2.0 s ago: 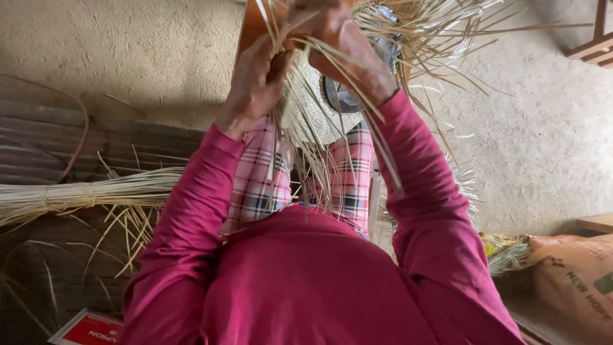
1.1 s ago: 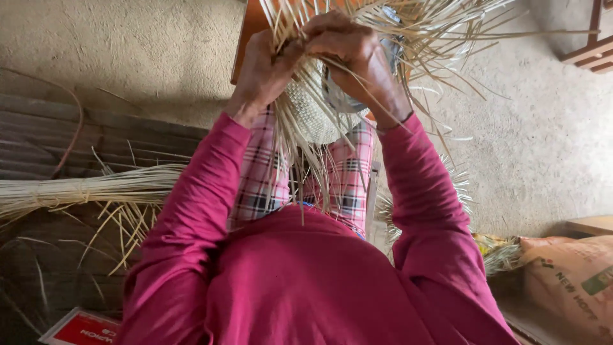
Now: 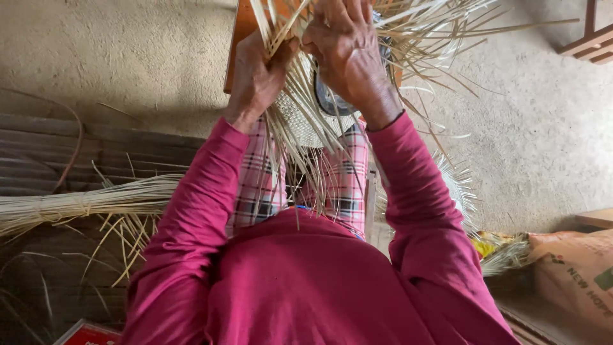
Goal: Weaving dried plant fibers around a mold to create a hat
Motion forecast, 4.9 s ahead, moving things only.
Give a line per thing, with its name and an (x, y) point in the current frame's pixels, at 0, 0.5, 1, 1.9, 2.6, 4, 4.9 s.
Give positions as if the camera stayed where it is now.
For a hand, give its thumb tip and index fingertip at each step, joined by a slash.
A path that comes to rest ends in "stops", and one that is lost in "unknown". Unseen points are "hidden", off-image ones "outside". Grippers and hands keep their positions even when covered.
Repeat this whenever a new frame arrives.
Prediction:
partly woven straw hat on a dark mold: (316, 84) (321, 80) (320, 85) (315, 88) (306, 109) (305, 103) (310, 103)
left hand: (294, 41)/(288, 45) (278, 43)/(286, 35) (274, 49)/(292, 42) (256, 34)/(241, 58) (261, 95)/(251, 101) (264, 79)/(260, 87) (262, 79)/(259, 80)
right hand: (302, 40)/(312, 47) (312, 103)/(304, 91) (338, 186)/(331, 177) (448, 88)/(439, 65) (265, 79)/(271, 82) (271, 68)/(300, 59) (256, 69)/(265, 69)

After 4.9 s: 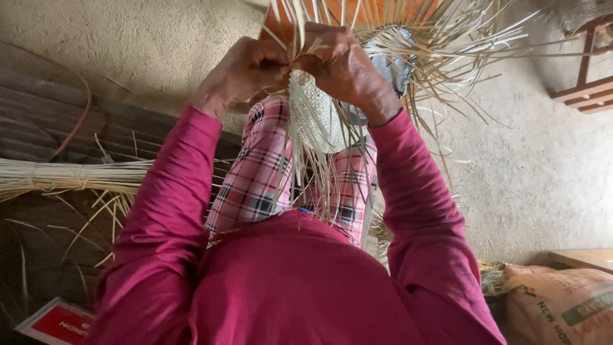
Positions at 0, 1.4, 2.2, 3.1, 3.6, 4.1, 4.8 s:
partly woven straw hat on a dark mold: (333, 103) (337, 98) (330, 96) (337, 94) (339, 85) (335, 79) (335, 79)
left hand: (288, 73)/(285, 74) (303, 63)/(307, 59) (305, 54)/(303, 40) (297, 43)/(292, 49) (301, 45)/(295, 52) (304, 165)/(318, 191) (84, 229)/(90, 246)
right hand: (289, 62)/(298, 63) (308, 44)/(309, 44) (309, 53)/(317, 44) (328, 150)/(327, 142) (329, 166)/(337, 177) (254, 279)/(252, 272) (374, 146)/(362, 145)

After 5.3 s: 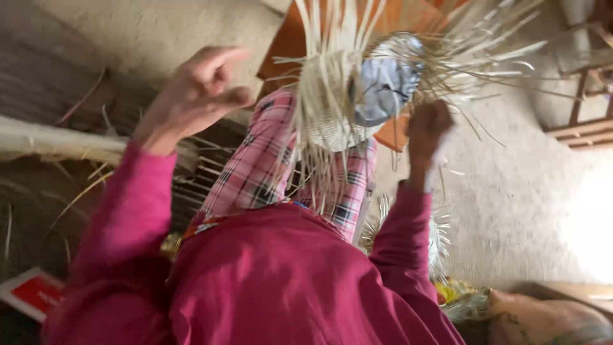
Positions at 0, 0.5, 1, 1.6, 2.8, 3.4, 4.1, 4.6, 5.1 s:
partly woven straw hat on a dark mold: (354, 91) (346, 90) (359, 88) (359, 89) (358, 88) (367, 85) (351, 90) (349, 89) (345, 91)
left hand: (240, 100)/(249, 60) (320, 39)/(340, 37) (365, 44)/(369, 37) (367, 49)/(370, 41) (347, 35)/outside (353, 51)/outside (310, 65)/(301, 73) (306, 57)/(305, 67) (307, 63)/(307, 66)
right hand: (430, 109)/(425, 118) (408, 83)/(408, 73) (361, 90)/(362, 85) (396, 59)/(392, 67) (373, 39)/(378, 41) (302, 52)/(297, 62) (362, 70)/(357, 66) (383, 39)/(360, 36) (362, 53)/(377, 32)

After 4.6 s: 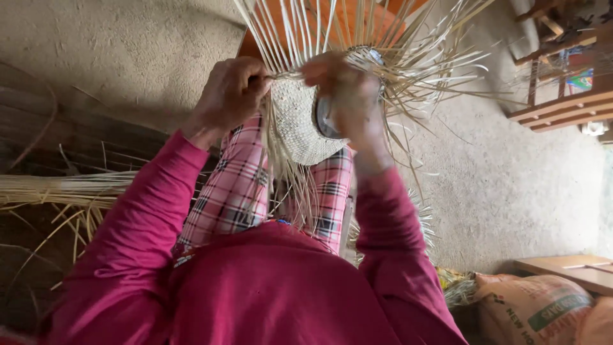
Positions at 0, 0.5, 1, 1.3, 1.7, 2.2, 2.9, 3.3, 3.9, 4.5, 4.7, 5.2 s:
partly woven straw hat on a dark mold: (316, 107) (313, 108) (333, 102) (336, 103) (332, 106) (322, 103) (318, 106) (319, 107) (318, 109) (317, 106) (318, 108) (323, 106)
left hand: (268, 81)/(268, 91) (270, 87)/(269, 90) (279, 90)/(268, 84) (273, 87)/(273, 88) (281, 81)/(275, 76) (276, 75)/(278, 79) (281, 77)/(273, 87) (237, 58)/(292, 73) (254, 65)/(264, 55) (283, 75)/(286, 73) (281, 76)/(283, 75) (288, 72)/(287, 62)
right hand: (340, 66)/(316, 66) (322, 77)/(334, 54) (270, 77)/(275, 76) (278, 88)/(277, 80) (272, 65)/(278, 67) (286, 78)/(284, 71) (279, 74)/(281, 75) (267, 56)/(273, 61) (290, 53)/(284, 48) (283, 73)/(290, 78) (286, 65)/(291, 60) (291, 55)/(294, 60)

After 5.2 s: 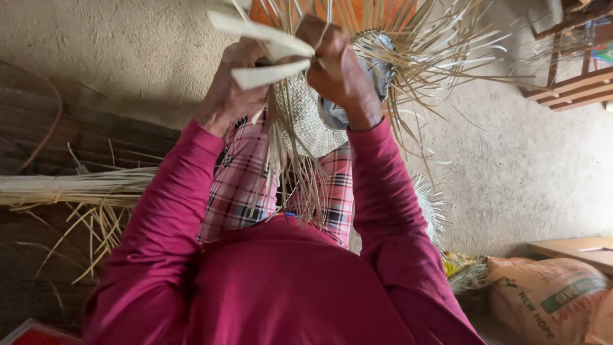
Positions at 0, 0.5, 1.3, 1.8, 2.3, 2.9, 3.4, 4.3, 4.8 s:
left hand: (287, 62)/(285, 52) (268, 57)/(289, 53) (285, 51)/(289, 57) (296, 49)/(290, 49) (294, 53)/(297, 46) (297, 53)/(287, 55) (304, 55)/(309, 45) (294, 51)/(292, 50) (303, 61)/(301, 62)
right hand: (288, 45)/(291, 49) (282, 49)/(287, 51) (298, 45)/(306, 57) (297, 51)/(305, 54) (308, 32)/outside (300, 57)/(308, 54) (300, 30)/(302, 36) (311, 28)/(308, 31) (321, 35)/(320, 51)

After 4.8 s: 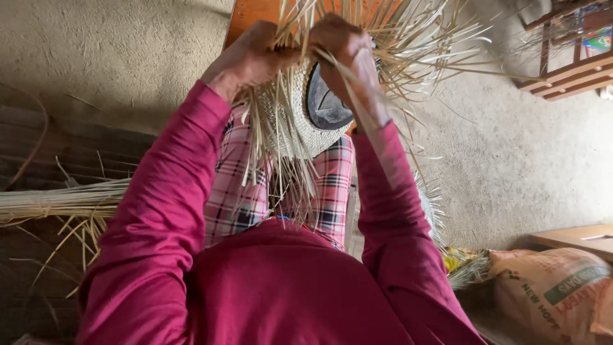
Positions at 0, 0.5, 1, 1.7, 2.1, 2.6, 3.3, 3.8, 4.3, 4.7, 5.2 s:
partly woven straw hat on a dark mold: (310, 94) (308, 94) (308, 93) (309, 92) (312, 95) (312, 94) (315, 94) (316, 93) (312, 92) (322, 87) (314, 89)
left hand: (291, 62)/(289, 63) (298, 57)/(292, 59) (301, 56)/(300, 47) (298, 50)/(296, 48) (307, 54)/(307, 56) (297, 47)/(305, 49) (310, 52)/(301, 52) (305, 56)/(299, 35) (305, 45)/(296, 46) (314, 42)/(274, 49) (311, 38)/(282, 40)
right hand: (307, 35)/(307, 51) (312, 50)/(308, 61) (316, 37)/(315, 29) (337, 45)/(337, 53) (316, 27)/(322, 28) (314, 52)/(326, 67) (358, 71)/(364, 63) (340, 55)/(340, 63) (410, 14)/(390, 17) (301, 113)/(287, 132) (346, 80)/(351, 91)

